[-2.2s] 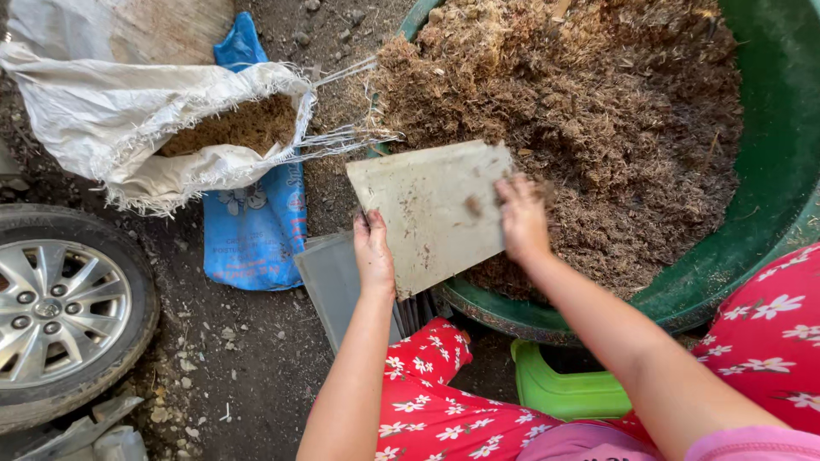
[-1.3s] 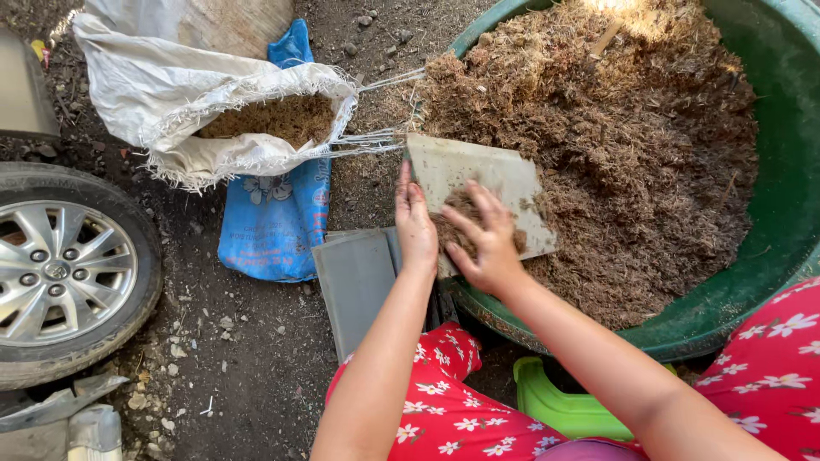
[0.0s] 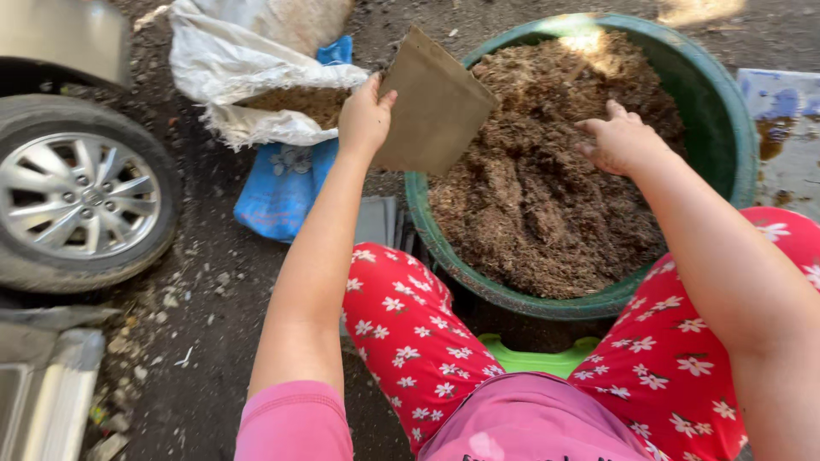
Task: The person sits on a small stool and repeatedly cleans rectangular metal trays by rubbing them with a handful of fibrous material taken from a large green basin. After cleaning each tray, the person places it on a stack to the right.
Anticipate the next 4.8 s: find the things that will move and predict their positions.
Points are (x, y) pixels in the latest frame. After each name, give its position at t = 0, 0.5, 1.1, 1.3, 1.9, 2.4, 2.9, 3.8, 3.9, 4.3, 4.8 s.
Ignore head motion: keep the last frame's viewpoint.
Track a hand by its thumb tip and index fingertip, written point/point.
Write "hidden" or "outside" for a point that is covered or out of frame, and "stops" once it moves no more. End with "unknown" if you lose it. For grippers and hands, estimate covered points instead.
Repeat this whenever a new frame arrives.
grey rectangular metal tray: (427, 105) (306, 153) (352, 267) (350, 245) stops
brown-stained metal tray: hidden hidden hidden (813, 164) (813, 164) (813, 164) (813, 164) (819, 27) (736, 50) (526, 146) (436, 142)
left hand: (395, 93)/(385, 77) (240, 175)/(239, 168) (329, 313)/(335, 323) (300, 252)/(285, 274) (465, 177)/(454, 137) (464, 175)/(453, 139) (466, 171)/(455, 139) (468, 113)/(463, 112) (447, 111)/(441, 117) (433, 138)/(426, 143) (383, 152)/(380, 154)
right hand: (576, 147)/(577, 122) (578, 142)/(583, 112) (625, 169)/(624, 143) (628, 185)/(623, 168) outside (717, 243)/(711, 245) (752, 223)/(722, 233) outside outside (621, 193)/(610, 176) (507, 290)/(502, 266)

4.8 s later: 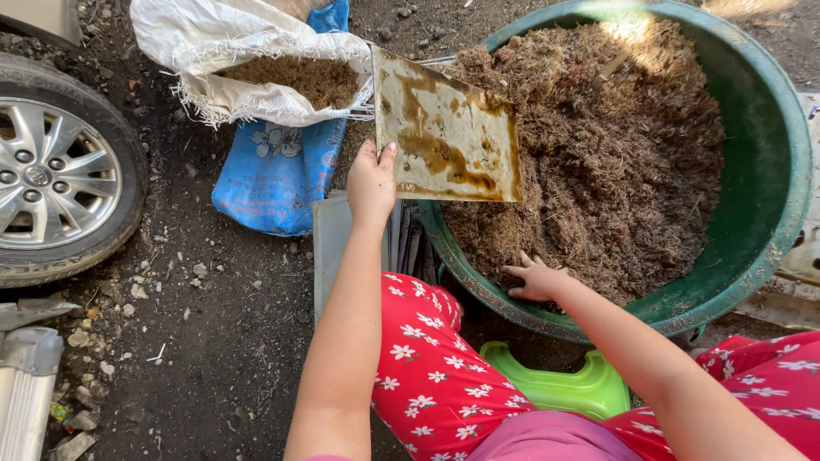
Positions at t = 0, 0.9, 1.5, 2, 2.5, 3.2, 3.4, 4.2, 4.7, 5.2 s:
brown-stained metal tray: (448, 132) (470, 172) (475, 186) (504, 226) (495, 221) (512, 217) (502, 224) (470, 227) (452, 242) (463, 255)
handful of brown fibrous material: hidden (563, 272) (553, 226) (508, 196) (520, 226) (502, 202) (547, 168) (623, 227) (478, 215) (547, 210)
left hand: (391, 145)/(386, 146) (425, 184)/(415, 183) (438, 180)/(415, 170) (462, 231)/(446, 228) (463, 222)/(448, 219) (476, 220)/(459, 210) (480, 233)/(462, 222) (413, 229)/(400, 225) (404, 252)/(400, 250) (405, 262)/(397, 263)
right hand: (513, 293)/(507, 267) (545, 300)/(545, 269) (539, 228)/(552, 209) (486, 212)/(492, 198) (511, 221)/(508, 220) (497, 211)/(515, 202) (538, 176)/(548, 166) (590, 233)/(619, 204) (461, 219)/(481, 188) (531, 199)/(531, 187)

